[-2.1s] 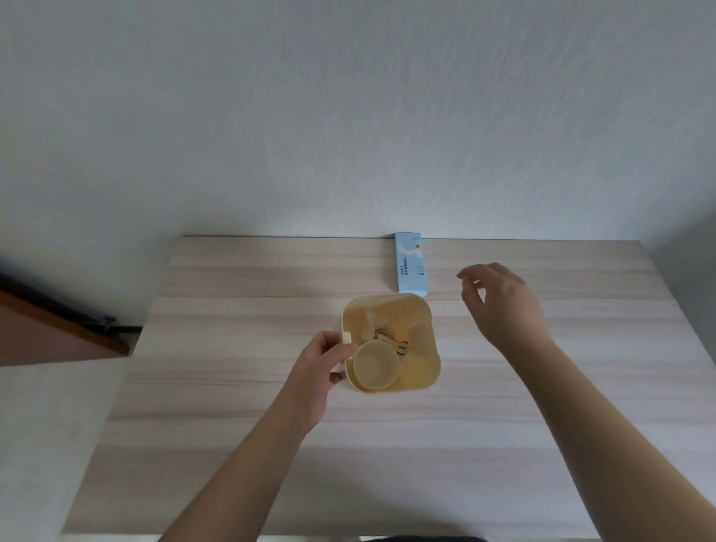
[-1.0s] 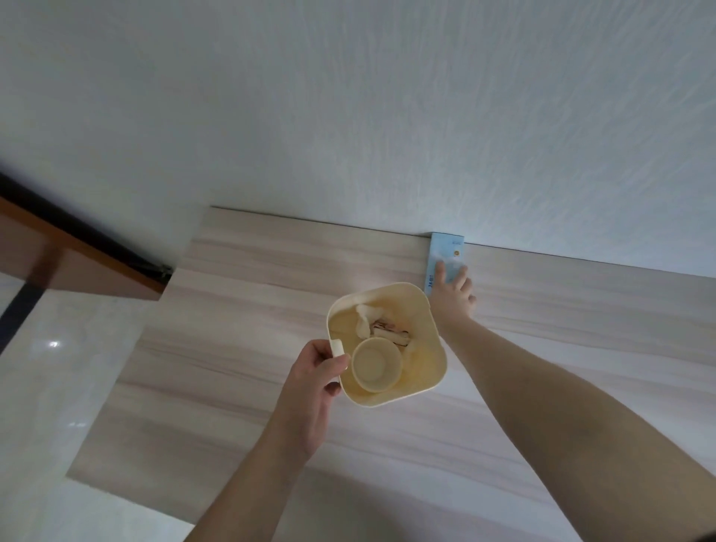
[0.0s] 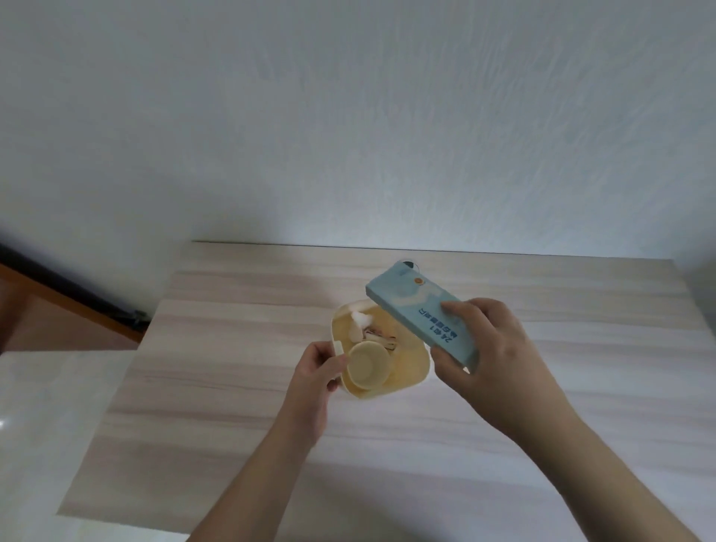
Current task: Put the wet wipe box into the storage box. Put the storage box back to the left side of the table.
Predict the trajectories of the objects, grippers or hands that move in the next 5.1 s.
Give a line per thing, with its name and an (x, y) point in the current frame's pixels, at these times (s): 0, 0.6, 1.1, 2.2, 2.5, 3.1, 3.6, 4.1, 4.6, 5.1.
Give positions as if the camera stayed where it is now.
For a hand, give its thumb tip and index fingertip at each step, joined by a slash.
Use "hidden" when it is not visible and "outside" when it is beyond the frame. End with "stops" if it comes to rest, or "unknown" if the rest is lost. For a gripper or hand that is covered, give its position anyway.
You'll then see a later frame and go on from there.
cream plastic storage box: (379, 350) (350, 388) (335, 391) (322, 433) (350, 495) outside outside outside outside outside
light blue wet wipe box: (424, 314) (353, 364) (333, 375) (336, 422) (369, 480) outside outside outside outside outside
left hand: (353, 361)/(343, 353) (327, 412)/(324, 396) (308, 408)/(306, 396) (268, 422)/(292, 412) (290, 465)/(318, 438) outside outside outside outside outside
right hand: (434, 355)/(444, 308) (341, 383)/(370, 374) (319, 390)/(345, 363) (383, 517)/(411, 426) outside/(434, 452) outside outside outside outside outside

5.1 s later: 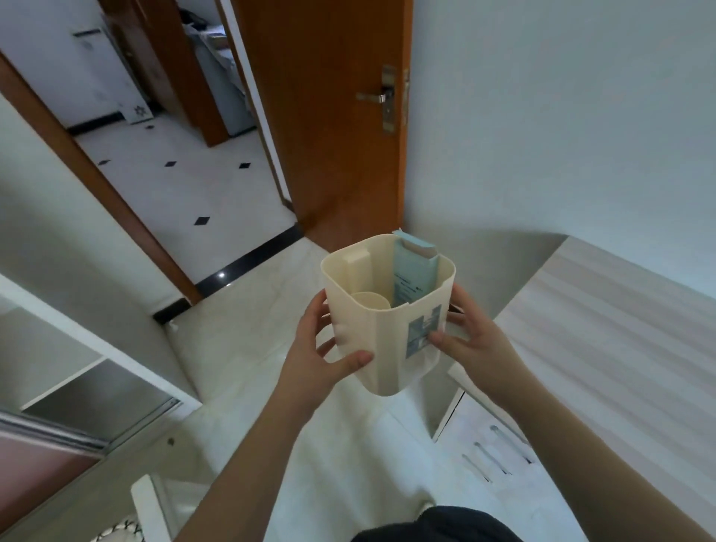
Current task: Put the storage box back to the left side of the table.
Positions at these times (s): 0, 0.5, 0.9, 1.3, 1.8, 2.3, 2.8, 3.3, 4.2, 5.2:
cream plastic storage box: (387, 313) (352, 234) (315, 187) (372, 172) (461, 159) (536, 182) (579, 184) (608, 225) (621, 258) (635, 233)
light blue wet wipe box: (414, 275) (374, 199) (328, 157) (382, 148) (476, 140) (559, 171) (598, 179) (628, 224) (632, 256) (642, 235)
left hand: (376, 349)/(334, 289) (338, 250)/(312, 217) (300, 196)/(286, 171) (354, 181)/(350, 158) (442, 165)/(441, 143) (510, 187)/(520, 173) (549, 189)/(573, 178) (575, 222)/(603, 215) (587, 229)/(585, 244) (603, 205)/(611, 225)
right hand: (425, 332)/(437, 279) (379, 235)/(389, 203) (335, 191)/(344, 162) (389, 176)/(401, 151) (479, 167)/(497, 151) (548, 199)/(574, 187) (604, 195)/(610, 186) (638, 242)/(634, 241) (640, 290)/(636, 302) (650, 244)/(650, 246)

